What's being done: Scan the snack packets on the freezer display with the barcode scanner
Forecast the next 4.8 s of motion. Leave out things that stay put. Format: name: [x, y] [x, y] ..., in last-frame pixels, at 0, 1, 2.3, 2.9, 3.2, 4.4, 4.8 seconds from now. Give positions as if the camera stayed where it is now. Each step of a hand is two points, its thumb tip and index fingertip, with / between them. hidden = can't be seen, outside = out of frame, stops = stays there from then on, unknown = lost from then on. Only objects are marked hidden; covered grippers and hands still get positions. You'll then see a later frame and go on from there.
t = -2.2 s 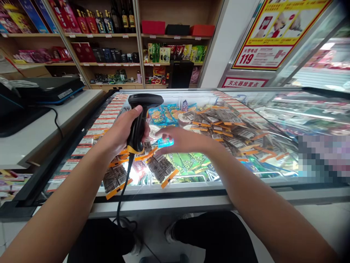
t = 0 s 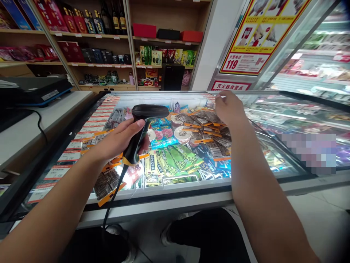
black corded barcode scanner: [141, 130] [135, 129] [144, 135] [138, 130] [118, 114] [102, 111] [117, 121]
left hand: [147, 120]/[143, 140] [144, 118]/[140, 139] [152, 129]/[145, 145] [144, 121]/[142, 140] [119, 99]/[133, 115] [101, 93]/[111, 110] [119, 107]/[125, 125]
right hand: [215, 96]/[212, 94] [161, 117]/[167, 111] unknown

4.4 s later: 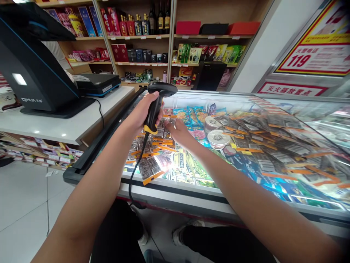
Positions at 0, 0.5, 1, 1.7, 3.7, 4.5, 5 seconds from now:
black corded barcode scanner: [156, 104] [168, 115] [170, 117] [171, 116] [174, 124] [178, 126] [177, 127]
orange-edged dark snack packet: [167, 129] hidden hidden [205, 112] hidden hidden [217, 104]
left hand: [160, 89]/[163, 105] [174, 103]/[173, 120] [176, 105]/[177, 121] [179, 102]/[177, 120] [184, 114]/[176, 135] [189, 117]/[177, 141] [187, 117]/[175, 143]

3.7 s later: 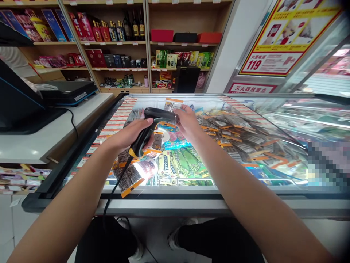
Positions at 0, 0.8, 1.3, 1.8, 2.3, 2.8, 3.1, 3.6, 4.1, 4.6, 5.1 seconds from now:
black corded barcode scanner: [148, 129] [150, 131] [150, 132] [142, 121] [143, 121] [144, 125] [146, 126] [137, 117] [133, 114] [135, 115] [148, 129]
orange-edged dark snack packet: hidden hidden [182, 107] [199, 137] [202, 138] hidden hidden hidden hidden hidden hidden
orange-edged dark snack packet: [156, 141] [156, 141] [156, 141] [156, 141] [153, 142] [171, 123] [172, 125] [202, 138] [199, 139] [199, 139] hidden
orange-edged dark snack packet: hidden hidden hidden hidden hidden hidden hidden [139, 151] [144, 142] [149, 133] hidden
left hand: [155, 118]/[152, 139] [159, 121]/[152, 146] [158, 122]/[151, 148] [147, 110]/[148, 128] [147, 110]/[146, 130] [151, 114]/[152, 127] [153, 115]/[153, 130] [139, 103]/[145, 117] [136, 96]/[140, 114] [139, 102]/[142, 119] [155, 117]/[151, 143]

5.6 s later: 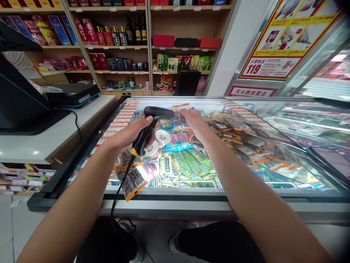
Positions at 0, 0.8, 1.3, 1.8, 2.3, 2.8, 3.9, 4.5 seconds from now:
black corded barcode scanner: [148, 128] [95, 98] [95, 99] [107, 104] [114, 107] [122, 110] [164, 143] [166, 142]
orange-edged dark snack packet: [133, 183] [133, 183] [138, 168] [157, 157] [172, 163] stops
orange-edged dark snack packet: hidden hidden hidden hidden [129, 142] [150, 131] [195, 117] [196, 118]
left hand: [154, 115]/[150, 141] [86, 82]/[107, 98] [84, 82]/[101, 98] [100, 82]/[114, 102] [109, 87]/[121, 105] [122, 92]/[131, 110] [169, 140]/[161, 155] [172, 144]/[162, 154]

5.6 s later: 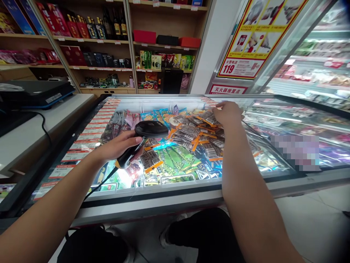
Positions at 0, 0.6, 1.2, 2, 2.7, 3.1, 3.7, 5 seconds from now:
black corded barcode scanner: [140, 140] [121, 125] [137, 139] [135, 137] [126, 129] [126, 128] [138, 139] [138, 137]
orange-edged dark snack packet: [151, 160] [151, 160] [151, 160] [151, 160] [151, 160] [159, 161] [171, 116] hidden
orange-edged dark snack packet: hidden [145, 138] [166, 113] [171, 114] hidden hidden hidden hidden
left hand: [143, 139]/[139, 152] [123, 116]/[136, 127] [139, 130]/[140, 147] [139, 131]/[137, 146] [129, 120]/[135, 133] [130, 120]/[133, 132] [143, 135]/[138, 150] [143, 134]/[138, 148]

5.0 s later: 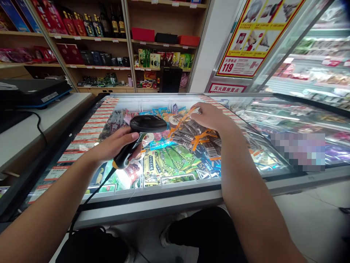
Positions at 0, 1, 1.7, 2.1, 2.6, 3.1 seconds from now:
black corded barcode scanner: [137, 137] [119, 122] [125, 131] [123, 126] [132, 128] [135, 122]
orange-edged dark snack packet: hidden [144, 130] [158, 122] [169, 112] [184, 133] [184, 133]
left hand: [142, 134]/[137, 149] [122, 112]/[128, 127] [133, 120]/[131, 136] [127, 115]/[128, 130] [139, 131]/[135, 133] [145, 131]/[138, 123]

